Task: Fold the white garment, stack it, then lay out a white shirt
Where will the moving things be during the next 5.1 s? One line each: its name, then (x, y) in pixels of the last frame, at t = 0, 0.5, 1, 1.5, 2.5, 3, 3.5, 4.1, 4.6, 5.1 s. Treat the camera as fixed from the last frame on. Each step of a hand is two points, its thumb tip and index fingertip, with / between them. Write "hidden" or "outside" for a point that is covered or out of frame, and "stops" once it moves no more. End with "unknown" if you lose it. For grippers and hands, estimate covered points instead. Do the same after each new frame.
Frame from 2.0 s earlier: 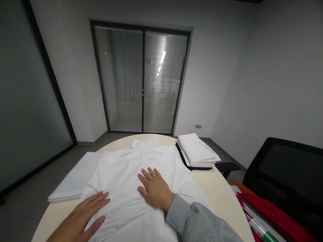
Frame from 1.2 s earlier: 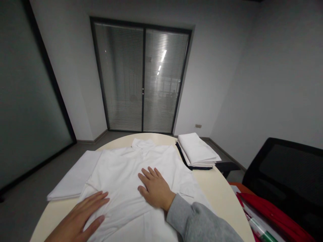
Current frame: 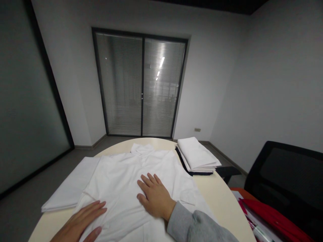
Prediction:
white button-up shirt: (140, 199) (140, 199) (140, 199) (140, 199) (141, 200) (141, 198) (142, 195) (143, 193) stops
left hand: (96, 230)/(105, 210) (95, 230)/(104, 211) (96, 229)/(104, 210) (96, 226)/(102, 210) (91, 218)/(91, 200) (92, 218)/(92, 203) unknown
right hand: (139, 196)/(137, 182) (139, 196)/(137, 182) (139, 196)/(137, 182) (139, 196)/(137, 181) (139, 196)/(137, 181) (139, 195)/(137, 181) (140, 188)/(140, 175) (141, 184)/(141, 172) stops

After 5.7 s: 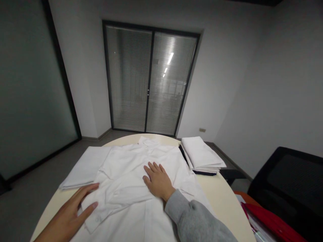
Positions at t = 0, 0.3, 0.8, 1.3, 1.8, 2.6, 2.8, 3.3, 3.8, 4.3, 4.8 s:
left hand: (95, 201)/(96, 187) (95, 202)/(97, 187) (94, 203)/(96, 188) (94, 202)/(97, 189) (95, 203)/(97, 190) (90, 202)/(97, 192) (86, 202)/(96, 192) (89, 202)/(96, 192) (88, 200)/(93, 193) stops

